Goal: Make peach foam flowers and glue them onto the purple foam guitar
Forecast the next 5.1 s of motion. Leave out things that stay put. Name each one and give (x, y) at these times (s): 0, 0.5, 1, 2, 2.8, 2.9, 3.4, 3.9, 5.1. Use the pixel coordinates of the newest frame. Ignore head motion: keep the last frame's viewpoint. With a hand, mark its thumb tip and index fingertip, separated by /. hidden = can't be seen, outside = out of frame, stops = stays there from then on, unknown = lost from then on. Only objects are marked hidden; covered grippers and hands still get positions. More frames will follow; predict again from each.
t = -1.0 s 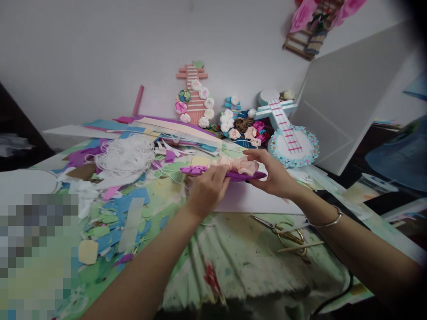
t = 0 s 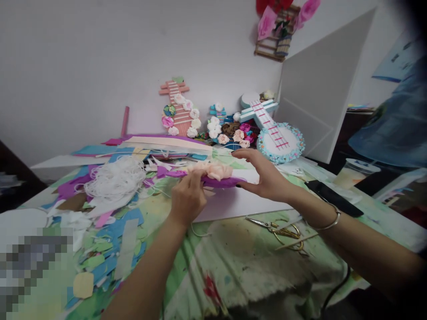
purple foam guitar with peach flowers: (208, 179) (211, 179) (211, 177) (209, 177) (217, 177) stops
blue hot glue gun: hidden (341, 239) (323, 220) (323, 218) (274, 193) (273, 192) (276, 191) (272, 194) (266, 193)
left hand: (200, 182)/(203, 174) (198, 185)/(199, 177) (195, 181)/(195, 174) (189, 180)/(194, 183) (210, 186)/(219, 188) (212, 188)/(220, 187) (215, 189)/(224, 188) (215, 189)/(228, 183) (216, 189)/(227, 183)
right hand: (239, 182)/(233, 157) (282, 190)/(280, 171) (323, 228)/(328, 223) (326, 231)/(333, 225) (264, 204)/(260, 209) (264, 204)/(261, 211) (267, 202)/(263, 208) (264, 205)/(266, 212) (258, 202)/(269, 221)

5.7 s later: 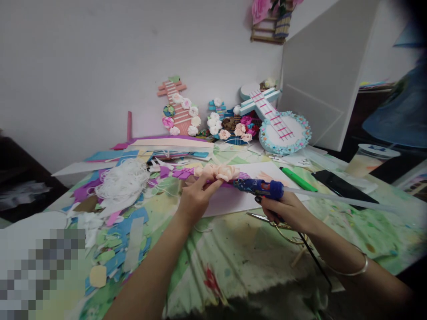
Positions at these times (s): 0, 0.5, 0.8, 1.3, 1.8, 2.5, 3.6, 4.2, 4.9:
blue hot glue gun: (264, 189) (267, 193) (285, 203) (330, 212) (319, 213) hidden hidden hidden hidden
left hand: (211, 185)/(223, 179) (210, 185)/(216, 187) (209, 184)/(215, 187) (208, 185)/(212, 188) (207, 182)/(209, 187) (209, 182)/(211, 184) stops
right hand: (256, 199)/(270, 218) (261, 204)/(274, 222) (282, 217)/(285, 214) (335, 228)/(341, 226) (323, 214)/(319, 203) (231, 175)/(225, 174) (227, 173)/(228, 172) (226, 166)/(227, 173) (224, 169)/(224, 174)

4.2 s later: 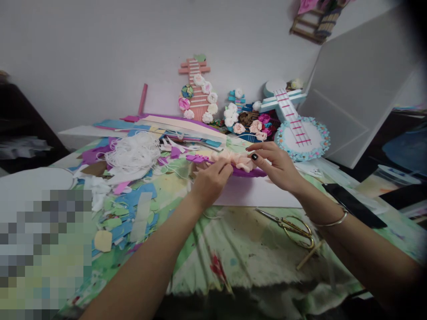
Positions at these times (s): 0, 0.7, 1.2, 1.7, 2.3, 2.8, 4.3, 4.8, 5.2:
purple foam guitar with peach flowers: (232, 165) (232, 166) (232, 166) (229, 162) (234, 154) (251, 130) (246, 142) (242, 148) (242, 148)
left hand: (227, 171)/(230, 173) (227, 171)/(230, 172) (227, 171)/(230, 172) (221, 169)/(224, 167) (215, 162)/(214, 167) (214, 164)/(210, 148) (230, 176)/(223, 166) stops
right hand: (253, 157)/(249, 165) (250, 159)/(246, 165) (250, 159)/(246, 166) (265, 154)/(261, 153) (261, 167)/(264, 158) (266, 167)/(273, 154) unknown

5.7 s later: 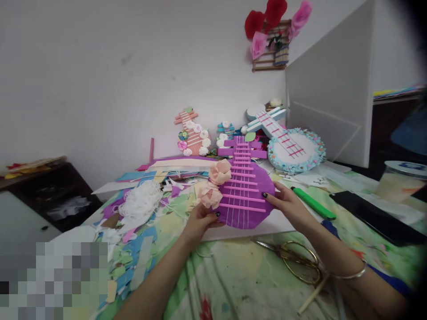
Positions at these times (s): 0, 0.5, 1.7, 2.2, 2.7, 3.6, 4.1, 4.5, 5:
purple foam guitar with peach flowers: (242, 188) (245, 185) (239, 187) (240, 191) (234, 186) (234, 186) (240, 188) (247, 196) (246, 200)
left hand: (221, 215)/(218, 203) (208, 203)/(212, 195) (210, 207)/(203, 192) (210, 207)/(207, 194) unknown
right hand: (265, 193)/(261, 185) (267, 196)/(267, 188) (264, 201)/(263, 193) (268, 205)/(269, 195) (271, 222)/(273, 208) (271, 222)/(275, 206) (271, 214)/(275, 202) (273, 195)/(274, 192) (269, 197)/(269, 197)

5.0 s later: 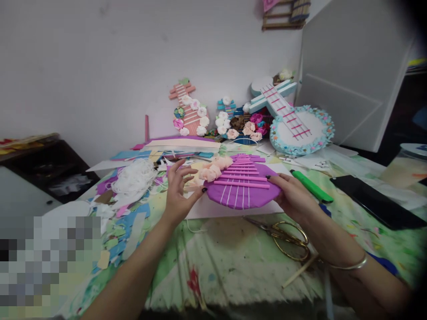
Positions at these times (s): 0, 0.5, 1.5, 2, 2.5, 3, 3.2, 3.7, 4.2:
purple foam guitar with peach flowers: (240, 180) (236, 183) (236, 184) (236, 184) (234, 185) (235, 184) (235, 184) (237, 172) (244, 163)
left hand: (204, 189)/(196, 175) (204, 186)/(203, 183) (209, 191)/(209, 188) (210, 191)/(210, 187) (206, 187)/(208, 187) (205, 188)/(207, 190) (205, 187)/(203, 189) (190, 178)/(186, 170) (216, 199)/(213, 189)

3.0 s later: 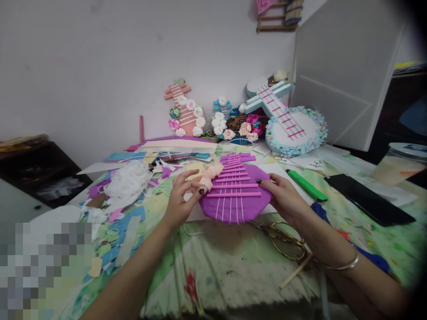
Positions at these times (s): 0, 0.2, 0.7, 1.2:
purple foam guitar with peach flowers: (232, 185) (232, 185) (234, 173) (240, 163)
left hand: (202, 189)/(203, 191) (202, 189)/(200, 190) (186, 179)/(182, 172) (213, 200)/(210, 190)

